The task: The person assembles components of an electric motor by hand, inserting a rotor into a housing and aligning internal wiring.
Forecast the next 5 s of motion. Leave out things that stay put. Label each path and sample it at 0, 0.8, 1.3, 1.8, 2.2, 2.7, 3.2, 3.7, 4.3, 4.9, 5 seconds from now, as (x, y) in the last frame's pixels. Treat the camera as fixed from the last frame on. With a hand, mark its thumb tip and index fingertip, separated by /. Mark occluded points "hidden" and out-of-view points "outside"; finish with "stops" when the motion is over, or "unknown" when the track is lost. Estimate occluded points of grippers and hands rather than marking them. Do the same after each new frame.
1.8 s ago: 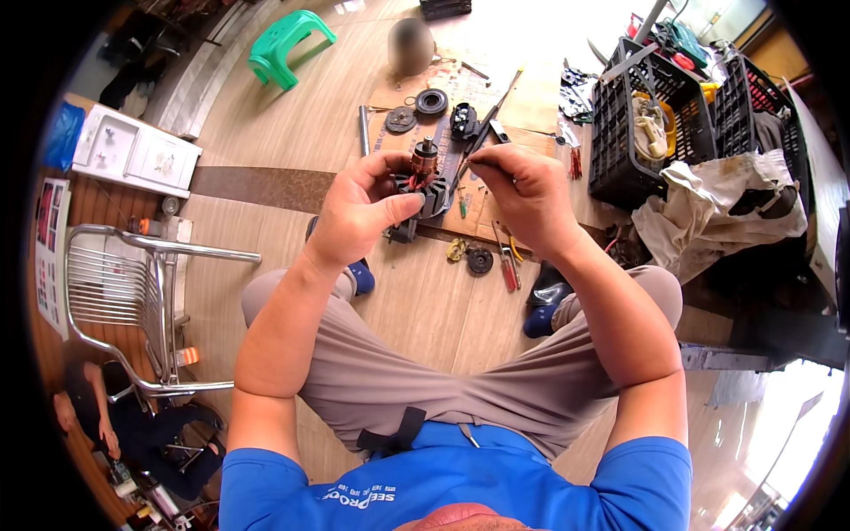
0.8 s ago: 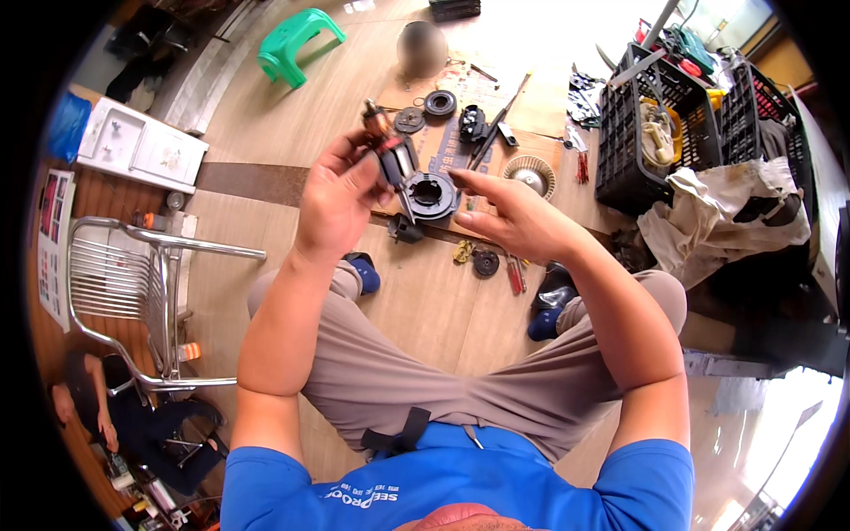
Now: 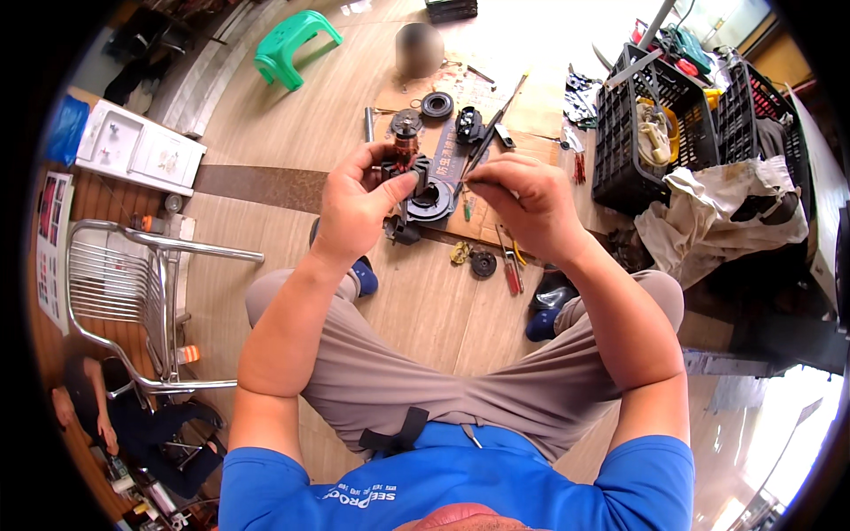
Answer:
motor rotor with copper commutator: (405, 169) (417, 183) (437, 196) (418, 182) (416, 179) (291, 116) (305, 145) (308, 140) (350, 153) (343, 153) (340, 155)
thin copper wire: (461, 182) (459, 180) (458, 178) (472, 165) (469, 171) (527, 137) hidden hidden hidden hidden hidden
left hand: (411, 174)/(405, 148) (394, 181)/(405, 148) (430, 219)/(432, 171) (416, 189)/(416, 156) (405, 173)/(412, 152) (309, 121)/(292, 110) (300, 138)/(297, 128) (289, 126)/(294, 123) (321, 136)/(339, 139) (308, 137)/(350, 142) (308, 139)/(349, 143)
right hand: (477, 190)/(475, 181) (454, 225)/(444, 177) (466, 187)/(460, 184) (483, 177)/(477, 172) (480, 179)/(476, 174) (535, 142)/(534, 135) (529, 146)/(532, 112) (513, 269)/(516, 267) (527, 243)/(531, 231) (525, 243)/(528, 241) (527, 243)/(530, 243)

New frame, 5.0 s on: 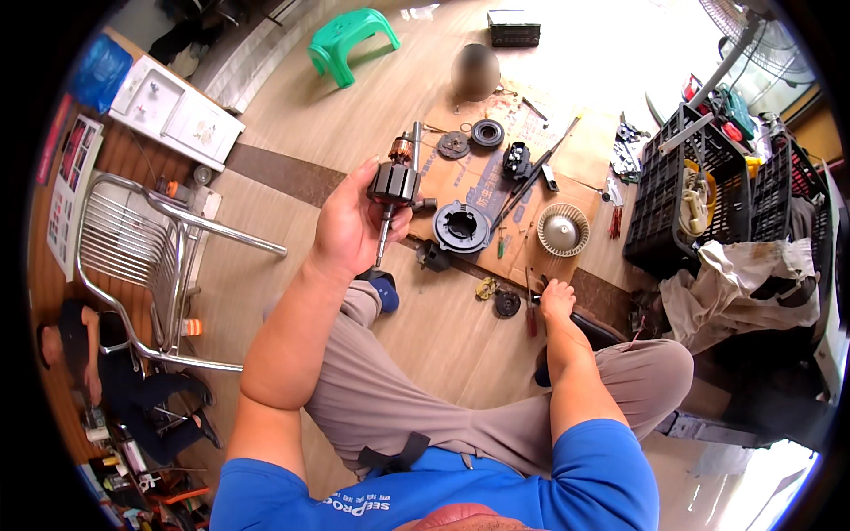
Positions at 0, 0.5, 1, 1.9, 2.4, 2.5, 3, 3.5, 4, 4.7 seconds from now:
motor rotor with copper commutator: (394, 185) (397, 183) (426, 179) (458, 198) (469, 216) stops
yellow-handled cutting pliers: (542, 284) (529, 278) (420, 324) (533, 213) (523, 219) (520, 217) (517, 217) (520, 217) (519, 215) (510, 214)
thin copper wire: hidden hidden hidden (570, 282) (584, 332) (581, 331) (577, 330) (571, 321) (569, 319) hidden
left hand: (363, 160)/(406, 174) (370, 154)/(416, 169) (397, 154)/(422, 163) (432, 171)/(462, 186) (441, 187)/(468, 197) (441, 190)/(467, 196) (447, 192)/(467, 204) (444, 189)/(471, 207) (443, 191)/(472, 200) (457, 198)/(470, 208)
right hand: (552, 287)/(555, 287) (526, 291)/(538, 281) (465, 298)/(434, 303) (530, 233)/(537, 185) (527, 237)/(530, 187) (525, 236)/(529, 188) (524, 233)/(528, 188) (523, 232)/(531, 188) (525, 231)/(530, 188) (521, 223)/(527, 204)

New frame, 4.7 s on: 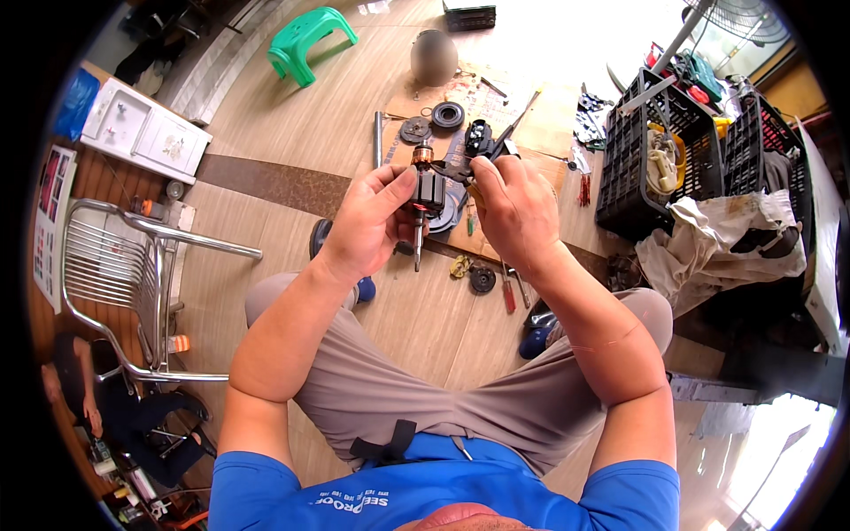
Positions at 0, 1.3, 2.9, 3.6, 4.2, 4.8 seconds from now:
motor rotor with copper commutator: (424, 190) (389, 172) (430, 261) (439, 276) stops
yellow-handled cutting pliers: (462, 177) hidden (502, 301) stops
left hand: (408, 167)/(424, 177) (364, 157)/(403, 160) (438, 256)/(421, 254) (447, 258)/(435, 255) (382, 59)/(394, 60) (289, 60)/(298, 70)
right hand: (478, 188)/(480, 168) (501, 295)/(517, 298) (502, 227)/(519, 221) (506, 224)/(507, 227) (483, 183)/(487, 174) (447, 299)/(451, 290)

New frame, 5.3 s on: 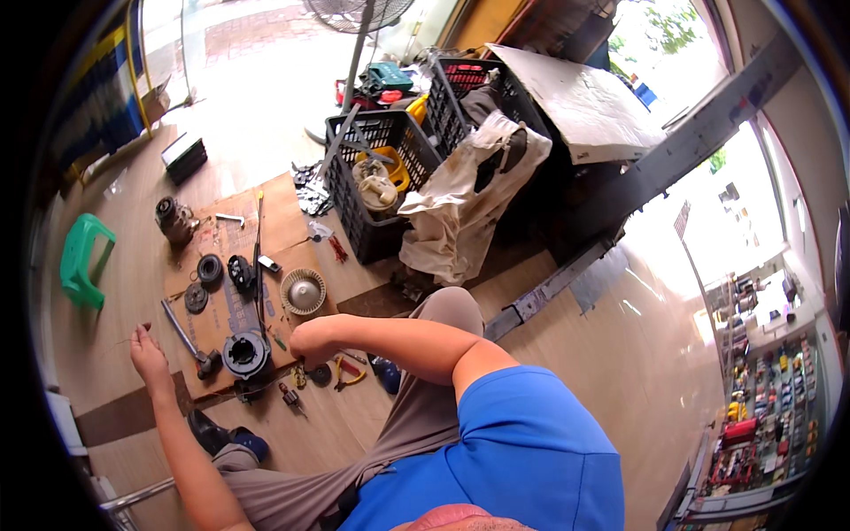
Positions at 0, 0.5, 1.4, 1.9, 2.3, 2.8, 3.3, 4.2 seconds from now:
thin copper wire: (133, 340) (173, 319) (292, 267) (305, 256) (275, 288) (235, 330) (253, 312) (266, 308)
left hand: (137, 324)/(148, 322) (216, 313)/(223, 317) (284, 335)/(292, 345) (291, 340)/(292, 339) (265, 319)/(273, 312) (196, 306)/(210, 301) (245, 321)/(255, 325) (263, 326)/(269, 328)
right hand: (313, 367)/(310, 358) (290, 346)/(277, 318) (294, 224)/(294, 232) (321, 195)/(320, 199) (280, 268)/(279, 273) (271, 355)/(271, 353) (260, 304)/(251, 299) (267, 277)/(267, 287)

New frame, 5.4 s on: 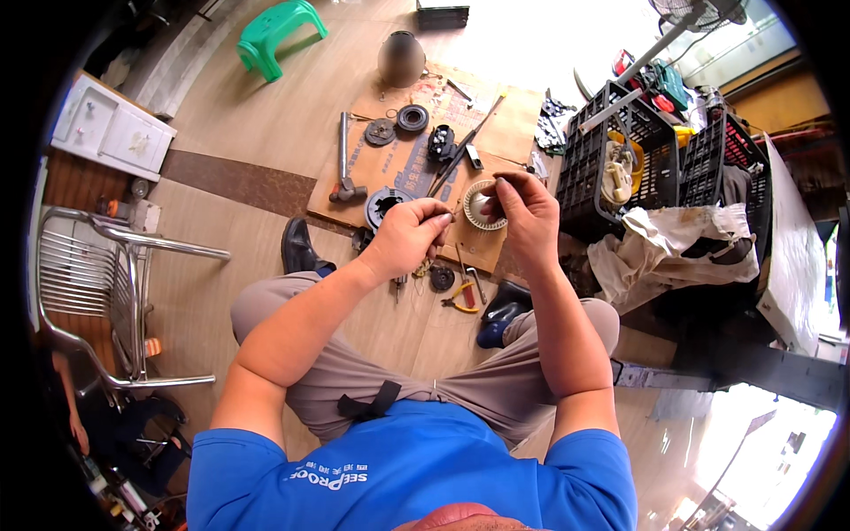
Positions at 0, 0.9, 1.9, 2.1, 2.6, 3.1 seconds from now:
thin copper wire: (471, 195) (480, 201) (444, 294) (420, 232) (421, 220) (405, 228)
left hand: (447, 218)/(453, 223) (452, 228)/(463, 231) (442, 208)/(455, 214) (436, 195)/(448, 203) (407, 174)/(423, 178) (397, 167)/(414, 168)
right hand: (503, 181)/(494, 177) (496, 182)/(482, 188) (422, 238)/(418, 238) (426, 239)/(422, 240) (420, 240)/(418, 239) (410, 245)/(409, 242)

